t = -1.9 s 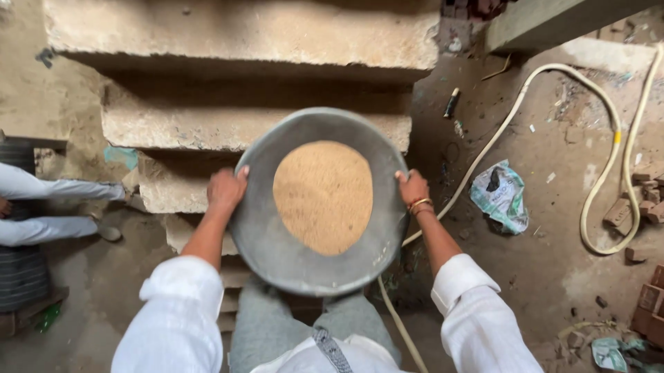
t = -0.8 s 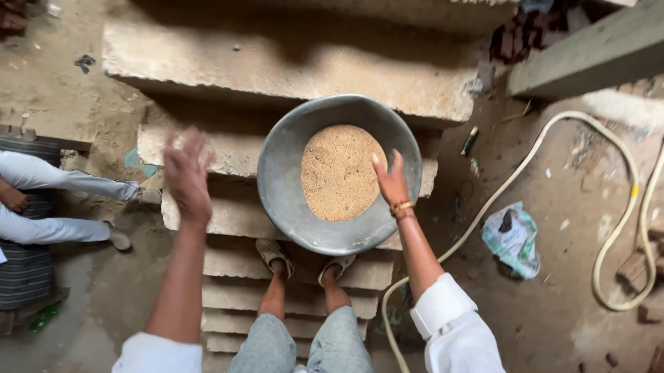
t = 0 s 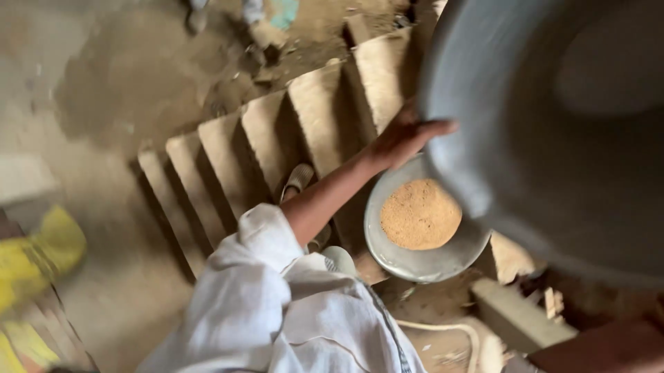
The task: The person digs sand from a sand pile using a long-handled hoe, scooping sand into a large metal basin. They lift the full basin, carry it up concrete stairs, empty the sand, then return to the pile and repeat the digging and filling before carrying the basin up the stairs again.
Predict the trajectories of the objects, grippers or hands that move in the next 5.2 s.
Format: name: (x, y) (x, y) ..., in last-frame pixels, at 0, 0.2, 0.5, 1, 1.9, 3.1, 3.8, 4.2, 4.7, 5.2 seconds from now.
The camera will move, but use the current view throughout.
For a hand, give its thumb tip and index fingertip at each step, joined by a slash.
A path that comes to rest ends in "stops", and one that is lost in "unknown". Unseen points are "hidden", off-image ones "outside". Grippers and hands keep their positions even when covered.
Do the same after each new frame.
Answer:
large metal basin with a rust spot: (576, 109) (469, 140) (355, 184) (271, 184) (67, 197) (16, 331) (14, 348) (25, 351) outside outside
left hand: (444, 128)/(446, 118) (340, 183)/(335, 176) (266, 217)/(254, 196) (193, 219)/(178, 201) (37, 270)/(23, 275) (69, 370)/outside outside outside outside outside
right hand: (636, 217)/(608, 175) (621, 224)/(608, 188) (474, 161)/(461, 135) (296, 91)/(299, 71) outside outside outside outside outside outside

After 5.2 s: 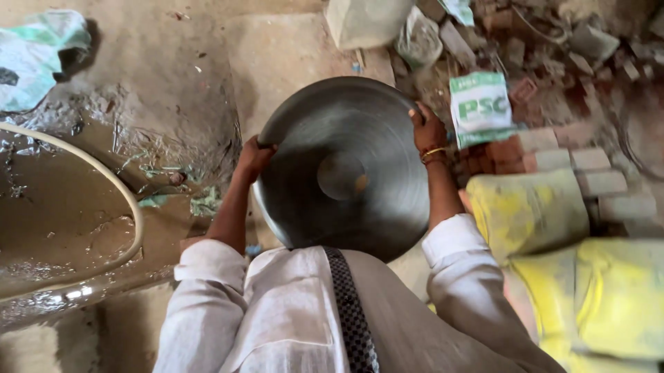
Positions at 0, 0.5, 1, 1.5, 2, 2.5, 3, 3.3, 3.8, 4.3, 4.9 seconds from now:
large metal basin with a rust spot: (343, 169) (336, 123) (316, 51) outside outside outside outside outside outside outside outside
left hand: (277, 145)/(270, 138) (283, 87)/(271, 81) outside outside outside outside outside outside outside outside outside
right hand: (411, 110)/(419, 101) (403, 38)/(405, 34) outside outside outside outside outside outside outside outside outside

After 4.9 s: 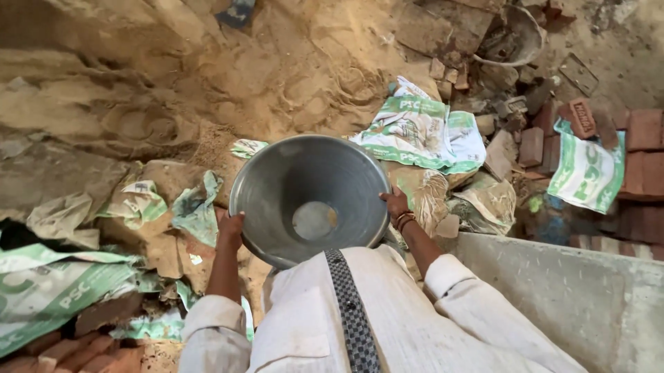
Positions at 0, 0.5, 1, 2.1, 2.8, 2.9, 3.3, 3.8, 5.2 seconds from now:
large metal basin with a rust spot: (310, 201) (305, 158) (336, 96) (364, 82) stops
long-handled hoe: (238, 12) (238, 12) (238, 12) (238, 12) outside outside outside (249, 13) (267, 27)
left hand: (244, 210)/(237, 205) (247, 144)/(243, 141) (289, 55)/(282, 54) (237, 27)/(215, 33) outside outside outside (277, 48)/(275, 53) (260, 25)/(278, 40)
right hand: (380, 194)/(382, 185) (376, 152)/(379, 146) (413, 86)/(416, 84) (361, 102)/(358, 96) (340, 39)/(342, 41) (342, 36)/(344, 38) (365, 48)/(366, 51) (373, 37)/(371, 41) (275, 15)/(274, 18)

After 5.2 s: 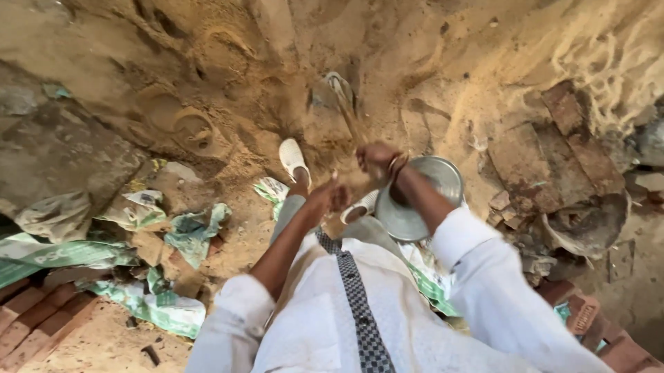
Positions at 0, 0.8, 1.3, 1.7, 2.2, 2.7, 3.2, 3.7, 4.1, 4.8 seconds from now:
long-handled hoe: (352, 124) (418, 216) (379, 185) (330, 44) (314, 115) (330, 119) (392, 180) (418, 204) (412, 122) (348, 173)
left hand: (336, 175)/(347, 194) (428, 201)/(422, 209) (376, 154)/(374, 158) (356, 57)/(351, 67) (351, 182)/(347, 189) (354, 158)/(356, 168) (396, 157)/(398, 159) (418, 197)/(419, 200) (423, 117)/(419, 123) (368, 242)/(364, 243)
right hand: (362, 157)/(358, 163) (459, 339)/(467, 334) (431, 317)/(439, 296) (356, 150)/(364, 139) (340, 201)/(341, 196) (350, 175)/(346, 177) (447, 302)/(445, 280) (453, 337)/(459, 324) (427, 233)/(438, 221) (352, 263)/(351, 257)

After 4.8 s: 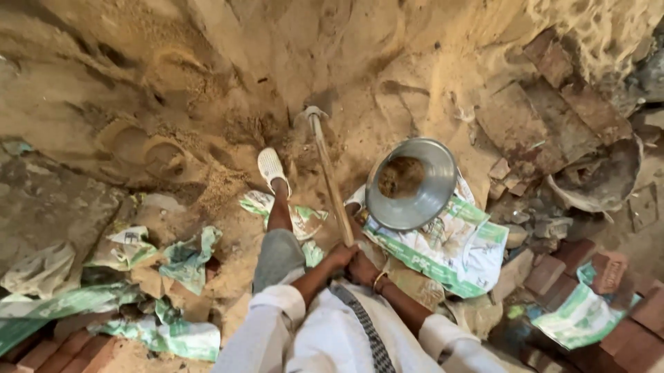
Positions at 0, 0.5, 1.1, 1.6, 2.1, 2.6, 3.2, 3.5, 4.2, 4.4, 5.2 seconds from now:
long-handled hoe: (329, 174) (334, 155) (405, 228) (415, 118) (343, 126) (346, 185) (389, 206) (411, 240) (315, 119) (266, 90) (266, 105)
left hand: (361, 243)/(358, 243) (354, 181)/(360, 185) (404, 200)/(402, 208) (434, 114)/(429, 120) (367, 194)/(361, 201) (361, 237)/(359, 247) (390, 177)/(389, 186) (419, 225)/(418, 230) (343, 135)/(343, 135) (275, 120)/(269, 133) (301, 144)/(296, 137)
right hand: (347, 267)/(345, 261) (347, 200)/(345, 204) outside/(477, 364) (434, 258)/(439, 246) (347, 216)/(349, 213) (352, 251)/(346, 253) (454, 333)/(446, 319) outside/(486, 367) (436, 283)/(434, 262) (437, 263)/(438, 252) (401, 288)/(399, 285)

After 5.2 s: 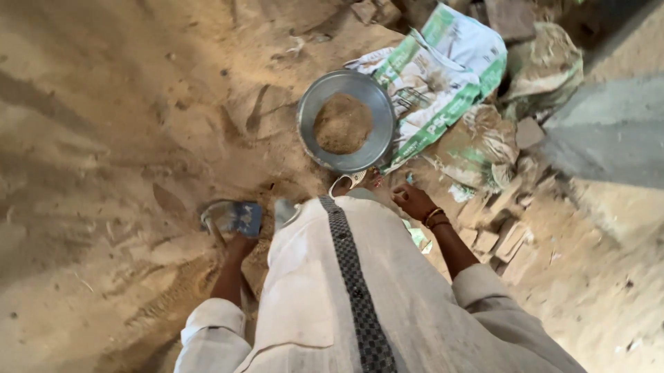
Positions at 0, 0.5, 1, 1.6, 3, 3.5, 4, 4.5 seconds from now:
large metal basin with a rust spot: (347, 121) (347, 121) (347, 121) (346, 123) (353, 130) (402, 153) (406, 202) (392, 245)
long-handled hoe: (226, 249) (238, 221) (250, 193) (250, 193) hidden hidden hidden hidden
left hand: (255, 236)/(250, 238) (284, 129)/(277, 126) (298, 104)/(294, 103) (304, 97)/(298, 98) (324, 61)/(313, 60) (436, 45)/(426, 40) (493, 110)/(473, 107) (495, 217)/(492, 205)
right hand: (392, 197)/(396, 193) (399, 165)/(397, 169) (335, 170)/(333, 172) (347, 176)/(344, 184) (419, 164)/(415, 168) (454, 239)/(461, 239) (390, 296)/(377, 302) (433, 326)/(427, 328)

